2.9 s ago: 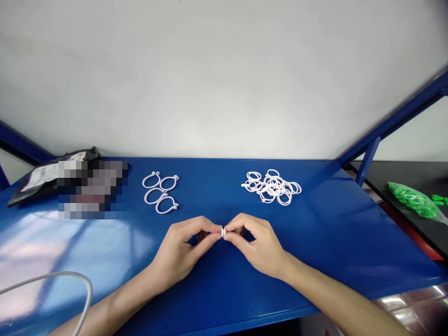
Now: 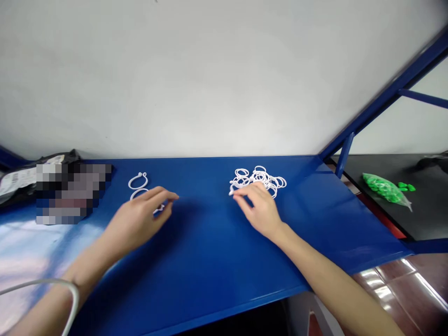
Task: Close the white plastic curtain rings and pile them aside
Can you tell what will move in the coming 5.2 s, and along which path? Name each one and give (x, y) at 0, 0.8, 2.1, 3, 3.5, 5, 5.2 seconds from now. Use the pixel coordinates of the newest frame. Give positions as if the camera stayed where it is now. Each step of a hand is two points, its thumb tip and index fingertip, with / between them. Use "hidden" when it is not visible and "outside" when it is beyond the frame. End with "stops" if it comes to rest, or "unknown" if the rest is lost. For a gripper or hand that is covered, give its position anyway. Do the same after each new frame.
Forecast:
white plastic curtain ring: (155, 206) (194, 226) (209, 225) (254, 185) hidden hidden hidden
white plastic curtain ring: (140, 196) (140, 196) (140, 196) (145, 196) (162, 196) (209, 227) (209, 227)
left hand: (174, 204)/(179, 200) (195, 226)/(196, 229) (207, 229)/(210, 231) (162, 196)/(158, 191) (165, 201)/(165, 204) (205, 232)/(207, 235) (205, 231)/(206, 236)
right hand: (236, 195)/(232, 197) (214, 226)/(210, 219) (212, 229)/(209, 230) (245, 183)/(242, 184) (248, 180)/(251, 170) (210, 229)/(208, 234) (209, 230)/(207, 233)

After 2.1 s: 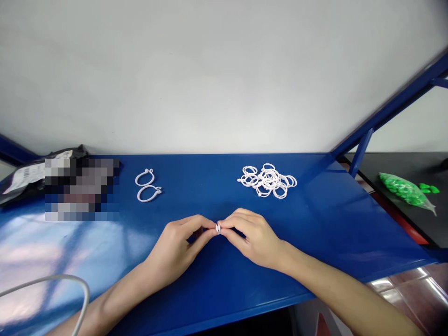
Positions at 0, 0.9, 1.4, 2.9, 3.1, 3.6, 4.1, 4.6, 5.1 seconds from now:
white plastic curtain ring: (218, 228) (264, 185) hidden hidden hidden hidden hidden hidden hidden
white plastic curtain ring: (148, 193) (151, 194) (168, 194) (218, 229) (217, 228) (273, 179) hidden hidden hidden
white plastic curtain ring: (145, 178) (145, 178) (145, 178) (145, 178) (145, 178) (146, 179) (197, 206) (220, 227) (220, 228)
left hand: (215, 230)/(218, 233) (168, 194)/(163, 189) (171, 199)/(171, 202) (213, 233)/(215, 236) (213, 232)/(214, 237) (159, 185)/(153, 179) (190, 207)/(198, 205) (211, 225)/(215, 225) (214, 226)/(215, 228)
right hand: (220, 230)/(217, 232) (255, 183)/(251, 183) (256, 178)/(259, 168) (218, 230)/(216, 235) (218, 231)/(215, 234) (262, 174)/(258, 173) (236, 204)/(230, 196) (221, 224)/(221, 220) (221, 225)/(219, 224)

